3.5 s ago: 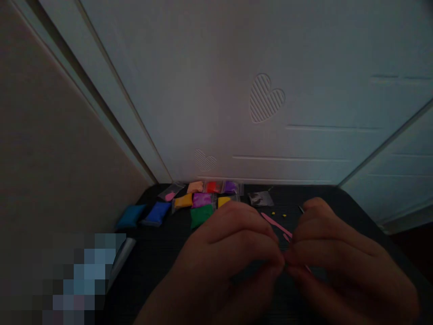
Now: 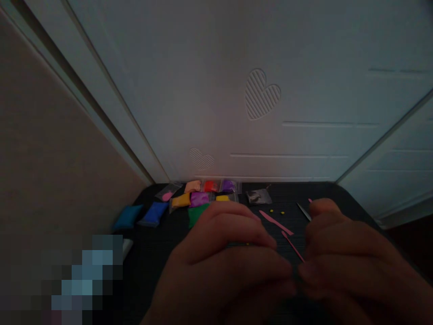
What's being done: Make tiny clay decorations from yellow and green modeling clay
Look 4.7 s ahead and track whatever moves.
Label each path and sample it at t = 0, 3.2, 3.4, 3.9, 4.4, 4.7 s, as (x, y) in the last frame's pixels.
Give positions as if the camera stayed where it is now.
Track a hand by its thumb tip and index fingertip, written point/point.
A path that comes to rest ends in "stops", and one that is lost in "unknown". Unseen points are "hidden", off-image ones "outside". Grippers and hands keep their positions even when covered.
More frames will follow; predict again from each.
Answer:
small green clay piece: hidden (314, 305) (299, 290) (289, 272) (281, 259) (281, 258)
left hand: (293, 287)/(287, 277) (252, 316)/(244, 298) (277, 279)/(274, 275) (269, 263)/(275, 273) (270, 261)/(276, 270) (269, 258)/(275, 267)
right hand: (317, 283)/(302, 284) (325, 324)/(311, 299) (310, 308)/(307, 285) (291, 275)/(287, 263) (294, 263)/(286, 266) (289, 258)/(286, 262)

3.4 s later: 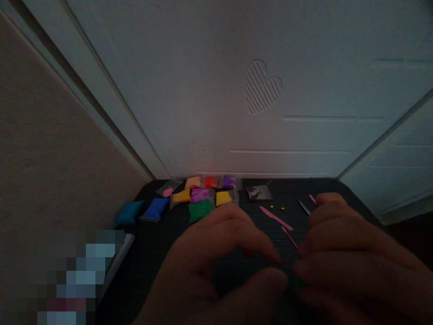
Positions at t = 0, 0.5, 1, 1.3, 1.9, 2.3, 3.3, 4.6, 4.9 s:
small green clay piece: (296, 283) (287, 266) (279, 253) (279, 252) (280, 251) (281, 248) (287, 247) (289, 240) (291, 232)
left hand: (274, 273)/(271, 269) (267, 257)/(273, 267) (268, 255)/(274, 264) (267, 252)/(272, 261) (262, 247)/(272, 249) (267, 250)/(277, 254) (282, 260)/(289, 250) (269, 251)/(285, 247) (265, 245)/(284, 233)
right hand: (307, 302)/(304, 278) (288, 269)/(285, 257) (292, 257)/(283, 260) (288, 252)/(284, 256) (292, 262)/(289, 256) (286, 252)/(287, 251) (292, 255)/(293, 251) (294, 249)/(294, 240) (296, 241)/(295, 235)

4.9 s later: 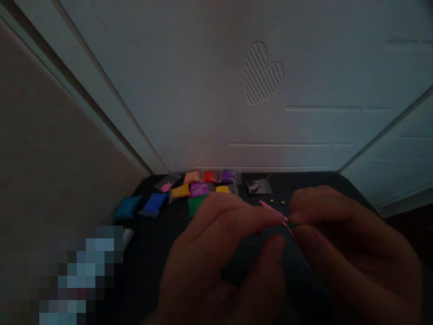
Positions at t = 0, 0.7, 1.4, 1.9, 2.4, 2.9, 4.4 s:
small green clay piece: (292, 225) hidden hidden hidden hidden hidden (280, 220)
left hand: (265, 238)/(286, 225) (278, 239)/(294, 221) (270, 237)/(292, 224) (269, 228)/(286, 223) (270, 222)/(284, 219) (275, 228)/(284, 216) (267, 223)/(275, 216)
right hand: (297, 233)/(297, 228) (292, 228)/(293, 213) (292, 229)/(291, 215) (294, 237)/(290, 215) (288, 230)/(285, 226) (287, 224)/(284, 214) (286, 231)/(280, 213)

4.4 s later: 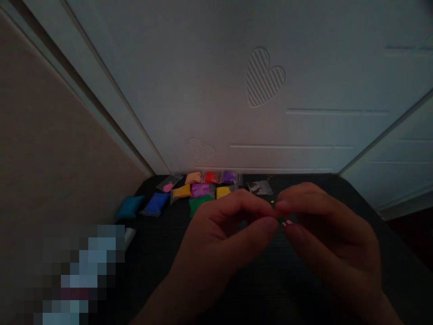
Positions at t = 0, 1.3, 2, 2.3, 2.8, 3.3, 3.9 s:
small green clay piece: (281, 219) (285, 205) (281, 214) (280, 217) (273, 218) stops
left hand: (268, 222)/(276, 216) (275, 236)/(295, 213) (267, 228)/(283, 216) (268, 229)/(283, 223) (262, 221)/(271, 220) stops
right hand: (286, 229)/(281, 212) (289, 218)/(291, 204) (288, 225)/(287, 213) (289, 231)/(286, 216) (280, 230)/(275, 210) (278, 230)/(273, 216) (280, 233)/(277, 218)

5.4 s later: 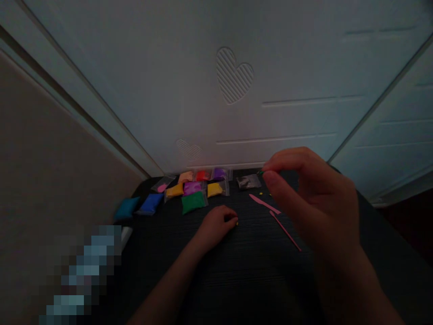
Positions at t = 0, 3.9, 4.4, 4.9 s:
small yellow clay piece: (237, 223) hidden hidden (214, 217)

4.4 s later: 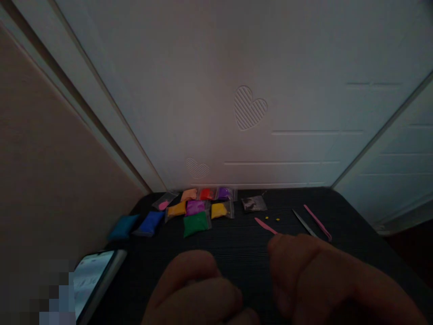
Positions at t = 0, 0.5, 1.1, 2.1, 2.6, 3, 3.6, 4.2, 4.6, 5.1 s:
small green clay piece: hidden hidden hidden hidden hidden hidden (257, 265) (256, 265) (253, 263) (259, 252)
small yellow clay piece: hidden (261, 266) (170, 182) (91, 185) (112, 184) (177, 192) (250, 256) (251, 258) (254, 259) (255, 251)

